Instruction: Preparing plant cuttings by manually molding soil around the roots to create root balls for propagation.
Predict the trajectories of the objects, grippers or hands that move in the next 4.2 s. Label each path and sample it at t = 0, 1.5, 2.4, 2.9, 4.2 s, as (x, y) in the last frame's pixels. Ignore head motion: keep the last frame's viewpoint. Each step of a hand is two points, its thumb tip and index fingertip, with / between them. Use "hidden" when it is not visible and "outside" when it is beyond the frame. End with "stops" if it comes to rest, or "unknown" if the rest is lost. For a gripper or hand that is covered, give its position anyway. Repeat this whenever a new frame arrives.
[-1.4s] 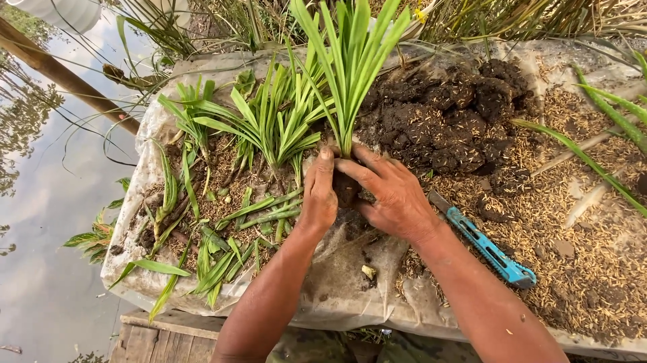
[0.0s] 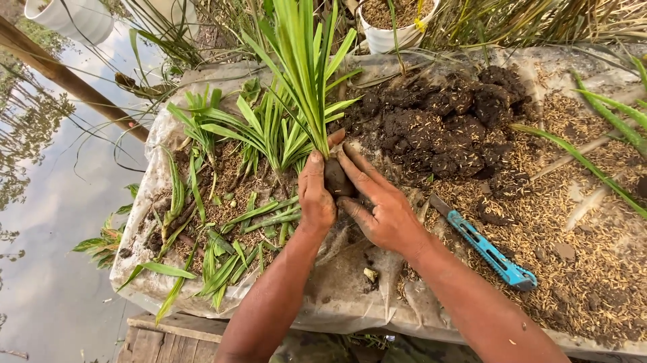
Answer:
leafy plant cutting with soil root ball: (326, 153) (323, 147) (319, 141) (307, 146) (316, 151)
left hand: (310, 153)/(335, 131) (320, 150)/(347, 140) (320, 147)/(345, 141) (296, 142)/(332, 144) (306, 143)/(346, 142)
right hand: (342, 205)/(341, 158) (345, 199)/(326, 162) (340, 197)/(334, 161) (338, 199)/(343, 153) (330, 203)/(335, 160)

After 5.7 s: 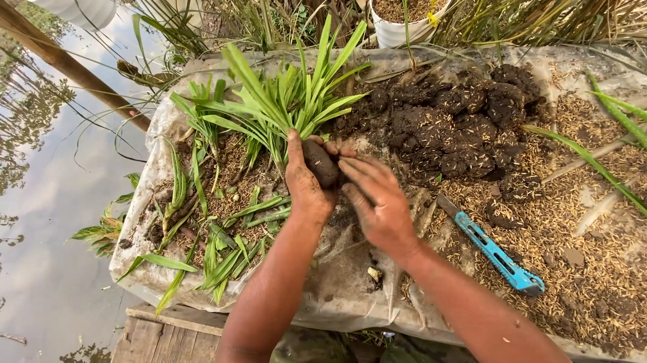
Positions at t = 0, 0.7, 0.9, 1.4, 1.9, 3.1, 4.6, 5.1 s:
leafy plant cutting with soil root ball: (303, 141) (333, 140) (331, 140) (343, 142) (340, 144) (350, 146) (346, 146) (343, 146)
left hand: (285, 133)/(318, 142) (325, 135)/(345, 153) (325, 138)/(349, 153) (339, 141)/(359, 158) (336, 143)/(358, 159) (363, 157)/(373, 150) (335, 140)/(359, 134) (331, 141)/(358, 141)
right hand: (348, 190)/(341, 167) (358, 205)/(361, 154) (362, 203)/(366, 150) (357, 200)/(365, 152) (350, 205)/(363, 157) (363, 184)/(367, 151) (347, 215)/(362, 162) (355, 215)/(363, 160)

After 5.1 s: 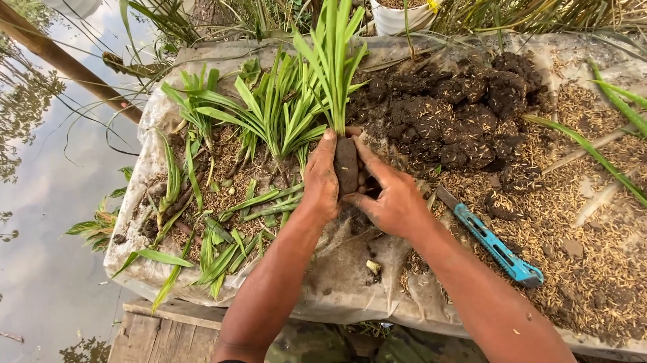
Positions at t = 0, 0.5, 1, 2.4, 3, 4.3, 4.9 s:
leafy plant cutting with soil root ball: (342, 137) (345, 137) (347, 137) (336, 130) (336, 126) (356, 138) (343, 133)
left hand: (330, 132)/(358, 132) (333, 134)/(362, 126) (336, 138)/(360, 121) (323, 128)/(351, 130) (320, 130)/(342, 121) (340, 142)/(363, 137) (335, 134)/(343, 138)
right hand: (354, 207)/(363, 152) (350, 199)/(361, 149) (352, 186)/(362, 137) (349, 186)/(348, 150) (351, 186)/(359, 135) (359, 174)/(371, 160) (348, 199)/(359, 149)

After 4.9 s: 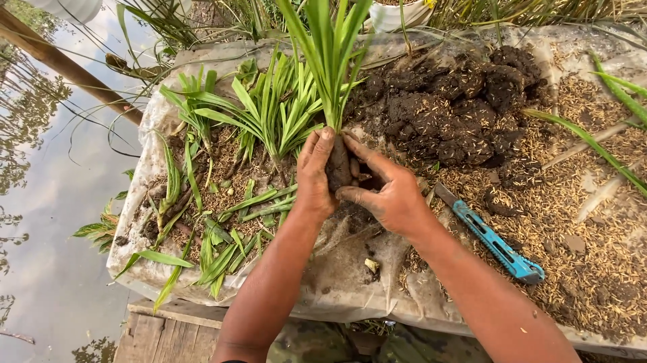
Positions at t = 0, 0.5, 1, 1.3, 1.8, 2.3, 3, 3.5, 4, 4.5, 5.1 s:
leafy plant cutting with soil root ball: (337, 133) (342, 139) (334, 134) (334, 135) (340, 137) (341, 140) (327, 139) (321, 135) (374, 162) (375, 158) (378, 147)
left hand: (329, 134)/(338, 137) (334, 137)/(341, 132) (315, 130)/(351, 141) (317, 131)/(345, 143) (331, 131)/(328, 131) (322, 133)/(352, 136) (353, 141)/(340, 132) (329, 134)/(334, 134) (343, 148)/(355, 116) (351, 152)/(359, 125) (362, 148)/(371, 124)
right hand: (343, 198)/(354, 149) (349, 180)/(354, 147) (344, 197)/(349, 142) (343, 201)/(348, 143) (345, 190)/(355, 151) (348, 183)/(360, 138) (345, 183)/(345, 162) (349, 168)/(348, 154) (387, 154)/(358, 175) (401, 149)/(368, 185) (386, 156)/(375, 147)

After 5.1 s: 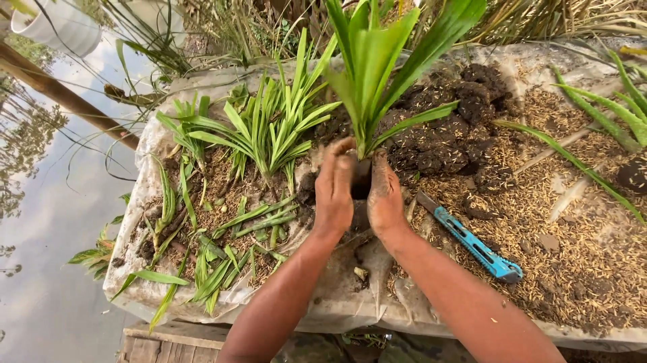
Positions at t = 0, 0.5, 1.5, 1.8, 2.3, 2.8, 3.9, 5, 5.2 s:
leafy plant cutting with soil root ball: (362, 156) (350, 158) (418, 151) (443, 150) (518, 135) (543, 149) (530, 160) (518, 135) (521, 138)
left hand: (345, 158)/(354, 136) (343, 167)/(345, 156) (415, 158)/(424, 152) (441, 156)/(448, 151) (510, 138)/(519, 139) (536, 153)/(548, 146) (547, 188)/(538, 180) (543, 146)/(523, 137) (546, 153)/(523, 139)
right hand: (369, 164)/(360, 157) (364, 181)/(366, 153) (550, 240)/(566, 218) (498, 214)/(500, 185) (589, 180)/(558, 208) outside/(628, 108) outside/(616, 128) (507, 249)/(513, 219) (513, 238)/(530, 241)

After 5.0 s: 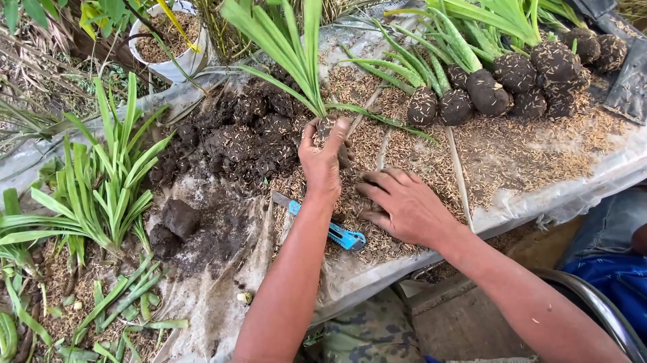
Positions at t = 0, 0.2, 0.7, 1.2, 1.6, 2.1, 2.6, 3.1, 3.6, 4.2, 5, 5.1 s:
leafy plant cutting with soil root ball: (325, 118) (328, 120) (344, 124) (349, 125) (349, 129) (347, 135) (326, 122) (331, 113) (344, 117) (353, 123) (349, 120) (353, 125)
left hand: (342, 122)/(332, 117) (347, 126)/(334, 118) (332, 123)/(356, 121) (342, 128)/(343, 124) (361, 133)/(352, 122) (365, 144)/(361, 133) (320, 126)/(342, 119) (322, 125)/(336, 120) (348, 123)/(348, 113) (346, 128)/(361, 117) (345, 132)/(353, 122) (349, 129)/(362, 114)
right hand: (360, 214)/(360, 186) (365, 201)/(381, 196) (396, 84)/(378, 104) (381, 70)/(369, 100) (362, 72)/(349, 76) (359, 100)/(347, 101) (347, 192)/(355, 169) (370, 173)/(374, 179) (406, 97)/(389, 115) (370, 82)/(358, 95) (363, 114)/(363, 95) (358, 125)/(354, 106)

